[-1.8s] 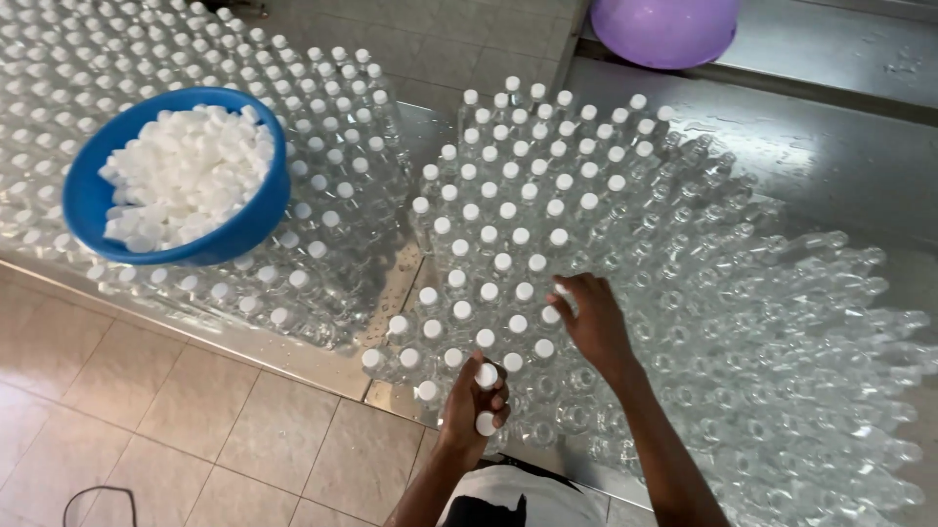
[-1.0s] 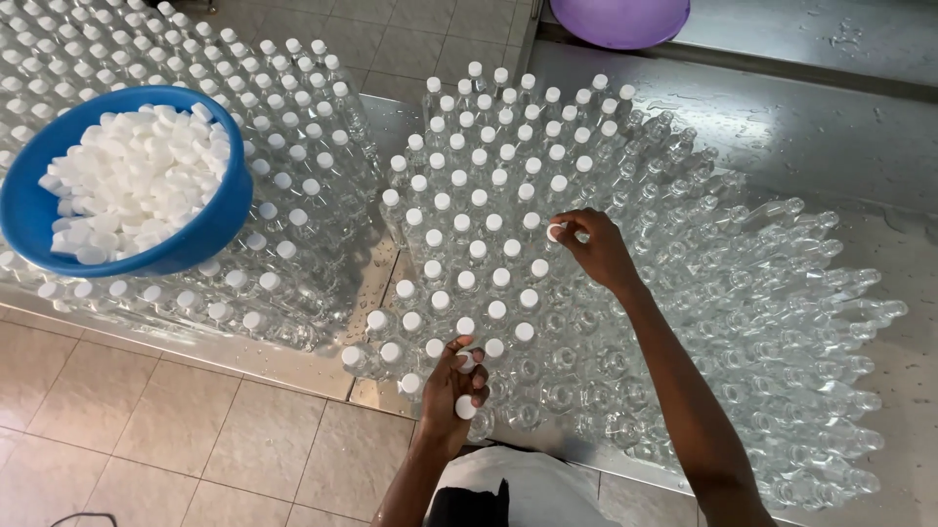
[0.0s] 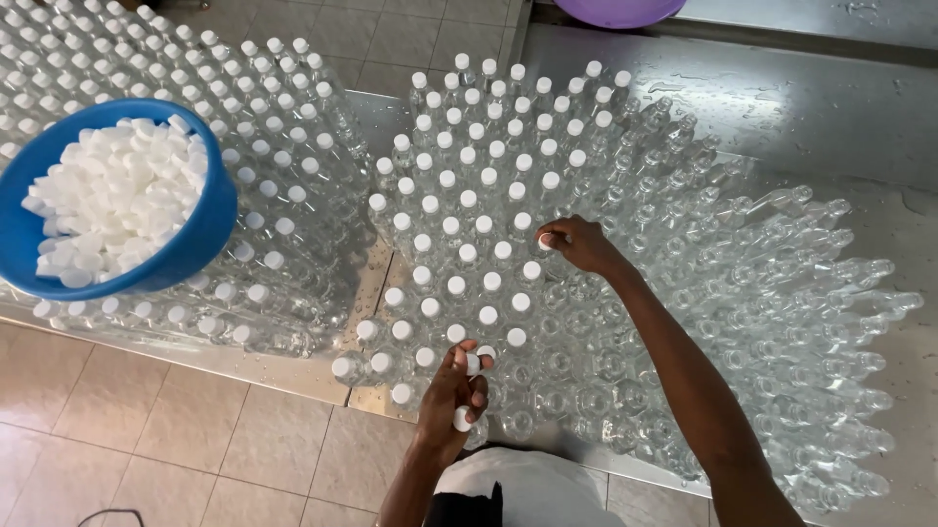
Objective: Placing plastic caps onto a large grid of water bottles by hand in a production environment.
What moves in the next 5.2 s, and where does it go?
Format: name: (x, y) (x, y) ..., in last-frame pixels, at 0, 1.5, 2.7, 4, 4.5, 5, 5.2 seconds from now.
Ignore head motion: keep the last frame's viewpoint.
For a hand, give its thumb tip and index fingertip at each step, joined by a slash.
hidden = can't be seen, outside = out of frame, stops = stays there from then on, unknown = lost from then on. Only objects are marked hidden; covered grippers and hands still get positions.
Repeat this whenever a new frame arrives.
white bottle cap: (472, 363) (565, 205) stops
white bottle cap: (463, 419) (457, 402) (489, 354) (581, 187) stops
left hand: (457, 351)/(475, 348) (437, 351)/(448, 356) (473, 346)/(471, 324) (216, 346)/(226, 315) (176, 191)/(85, 163) (199, 200)/(160, 172) (200, 211)/(181, 187)
right hand: (546, 238)/(537, 238) (550, 209)/(557, 202) (500, 361)/(482, 326) (579, 183)/(579, 181) (603, 216)/(607, 198) (703, 311)/(692, 290) (629, 352)/(620, 326)

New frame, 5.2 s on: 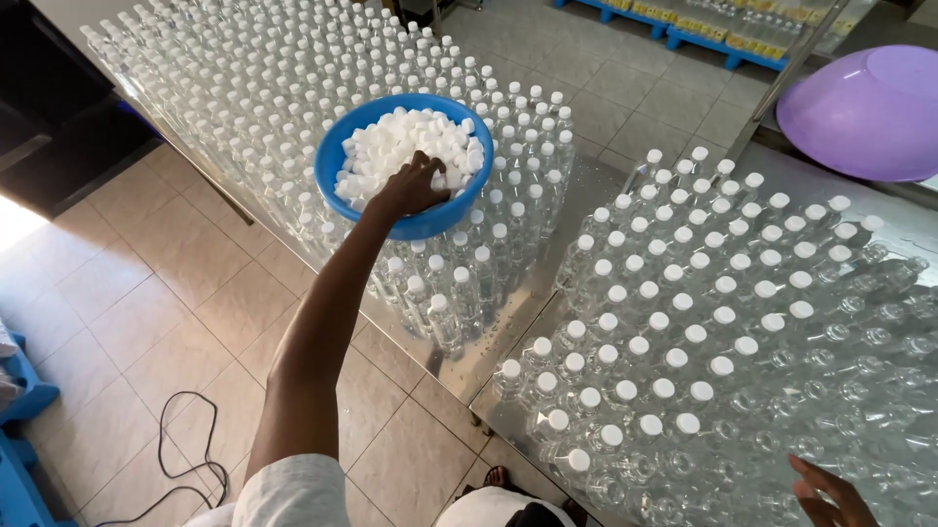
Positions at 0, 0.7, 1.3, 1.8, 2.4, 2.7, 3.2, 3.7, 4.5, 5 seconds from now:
handful of white caps: hidden (422, 153) (450, 185) (663, 425) (763, 492) (743, 480) (657, 450) (680, 439) (780, 474) (778, 466)
white bottle cap: hidden hidden hidden (677, 441) (813, 523) (873, 409) (868, 245) (864, 250) (888, 246) (888, 246)
white bottle cap: hidden hidden hidden hidden hidden hidden hidden hidden (805, 421) (816, 401)
left hand: (454, 192)/(445, 170) (431, 153)/(427, 142) (450, 154)/(454, 157) (684, 389)/(684, 402) (775, 454)/(784, 471) (748, 443)/(752, 450) (656, 429)/(671, 446) (681, 416)/(689, 427) (795, 431)/(790, 437) (789, 436)/(792, 445)

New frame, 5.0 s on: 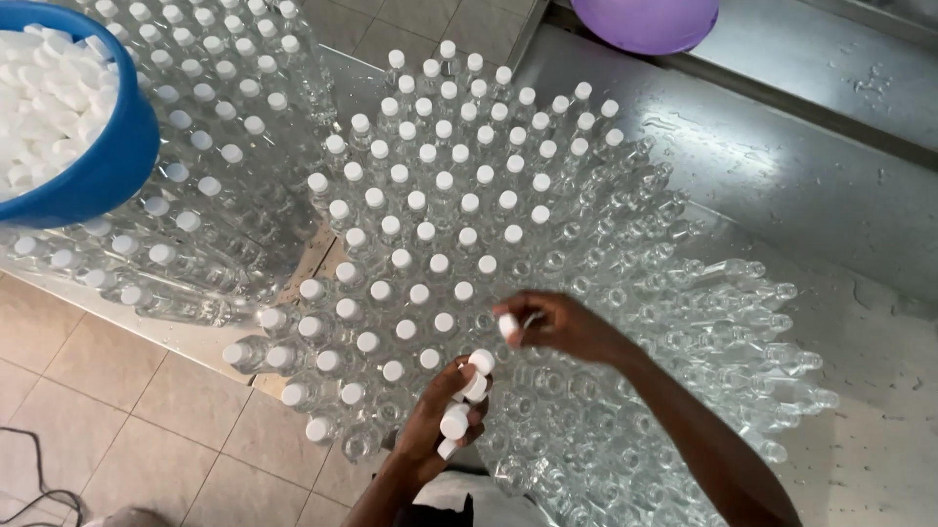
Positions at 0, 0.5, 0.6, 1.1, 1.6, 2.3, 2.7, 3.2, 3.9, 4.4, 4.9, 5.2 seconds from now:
handful of white caps: (463, 403) (443, 402) (440, 402) (460, 389) (471, 407) (450, 409) (447, 397) (463, 397) (470, 441) (436, 423) (408, 430) (406, 420)
white bottle cap: (509, 325) (604, 171) stops
white bottle cap: hidden hidden hidden hidden (488, 363) (574, 176) stops
white bottle cap: hidden hidden hidden hidden hidden hidden hidden hidden (489, 401) (579, 229) (597, 192) (597, 202)
left hand: (471, 372)/(484, 375) (448, 368)/(458, 373) (446, 367)/(456, 371) (467, 357)/(476, 363) (483, 374)/(486, 376) (451, 367)/(465, 364) (450, 358)/(461, 361) (469, 356)/(473, 363) (477, 384)/(488, 396) (438, 378)/(438, 389) (405, 383)/(409, 397) (403, 379)/(405, 392)
right hand: (512, 338)/(499, 310) (588, 174)/(599, 178) (592, 168)/(600, 181) (596, 167)/(593, 169) (514, 316)/(494, 300) (575, 172)/(567, 172) (577, 160)/(591, 176) (574, 163)/(568, 171) (479, 412)/(479, 395) (569, 232)/(569, 220) (584, 189)/(590, 187) (591, 192)/(595, 196)

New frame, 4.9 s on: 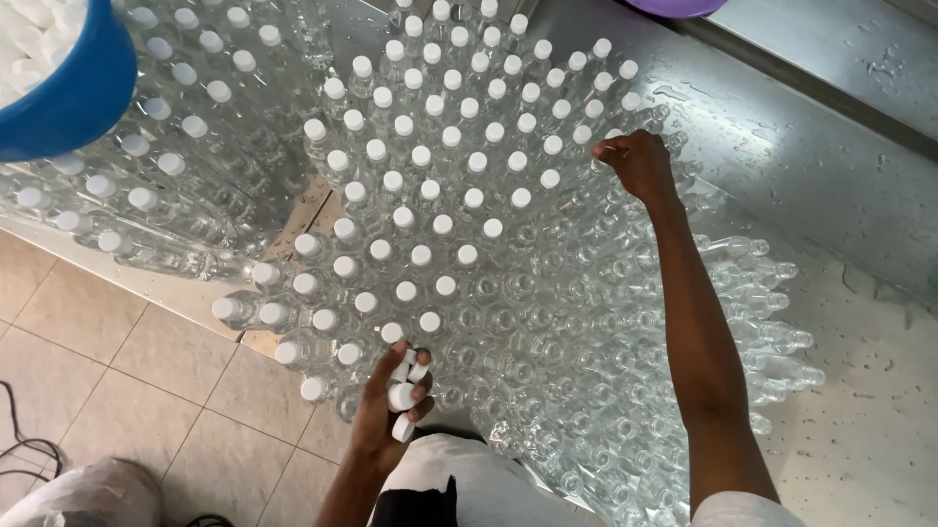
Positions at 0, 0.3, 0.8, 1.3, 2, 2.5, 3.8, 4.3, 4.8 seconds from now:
handful of white caps: (406, 391) (405, 381) (401, 386) (445, 403) (456, 398) (416, 391) (456, 383) (465, 417) (432, 396)
white bottle cap: hidden hidden hidden hidden (535, 301) (594, 188) (587, 192) (581, 210) (581, 210)
white bottle cap: hidden hidden hidden hidden hidden hidden hidden (474, 391) (566, 221)
left hand: (403, 345)/(407, 358) (402, 340)/(404, 354) (398, 346)/(397, 359) (443, 351)/(451, 372) (462, 351)/(486, 339) (408, 336)/(423, 359) (464, 346)/(493, 330) (477, 365)/(505, 372) (418, 340)/(444, 359)
right hand: (592, 150)/(597, 148) (598, 154)/(600, 158) (598, 156)/(597, 161) (585, 180)/(586, 166) (533, 295)/(526, 266) (583, 188)/(581, 178) (573, 199)/(574, 182) (484, 380)/(467, 360) (556, 222)/(568, 215)

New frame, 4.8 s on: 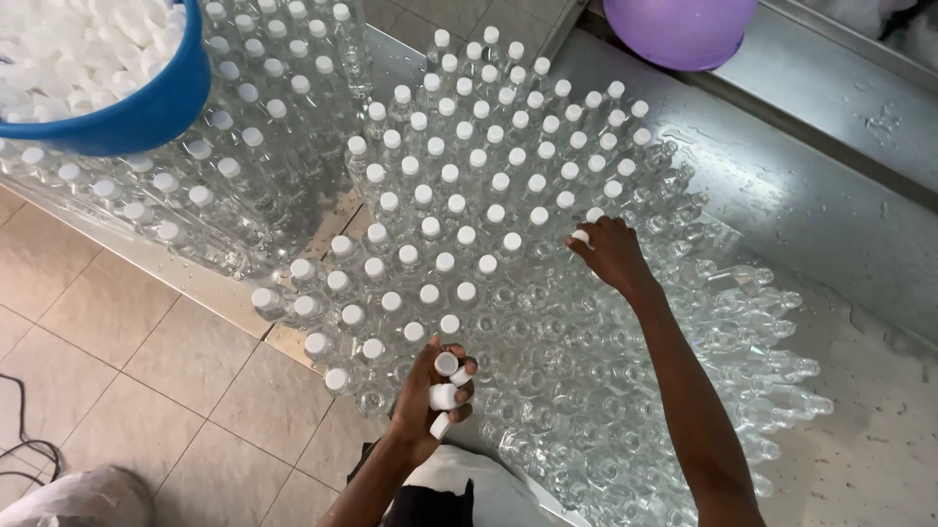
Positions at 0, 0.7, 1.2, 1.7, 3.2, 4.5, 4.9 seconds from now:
handful of white caps: (447, 391) (466, 386) (471, 396) (482, 417) (405, 370) (353, 415) (308, 403)
white bottle cap: hidden hidden (486, 359) (506, 390) (545, 243) stops
left hand: (437, 337)/(460, 356) (472, 342)/(488, 346) (477, 349)/(499, 364) (495, 360)/(530, 382) (374, 327)/(404, 331) (351, 366)/(360, 383) (312, 359)/(315, 373)
right hand: (569, 241)/(581, 236) (581, 236)/(569, 239) (555, 271)/(558, 245) (511, 388)/(498, 375) (535, 240)/(533, 235) (512, 300)/(524, 293) (505, 298)/(509, 275)

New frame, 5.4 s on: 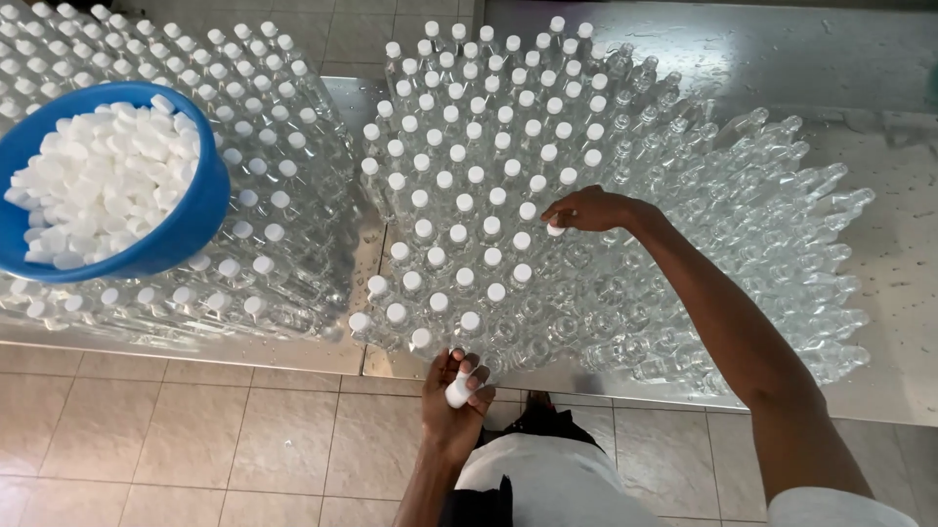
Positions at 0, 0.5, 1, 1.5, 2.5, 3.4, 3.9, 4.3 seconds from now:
handful of white caps: (460, 388) (497, 362) (522, 343) (533, 349) (539, 344) (552, 353) (524, 358) (526, 349)
white bottle cap: hidden hidden (528, 323) (583, 235) (584, 215) stops
white bottle cap: hidden hidden hidden hidden hidden (542, 337) (555, 257) (552, 258)
left hand: (448, 351)/(457, 359) (478, 330)/(494, 332) (504, 313)/(521, 315) (510, 314)/(535, 319) (525, 326)/(535, 316) (514, 323)/(543, 310) (525, 347)/(521, 315) (527, 332)/(522, 309)
right hand: (557, 222)/(542, 220) (543, 224)/(541, 225) (536, 334)/(524, 309) (579, 252)/(572, 227) (579, 213)/(570, 212) (549, 333)/(535, 321) (550, 247)/(545, 248) (547, 258)/(541, 252)

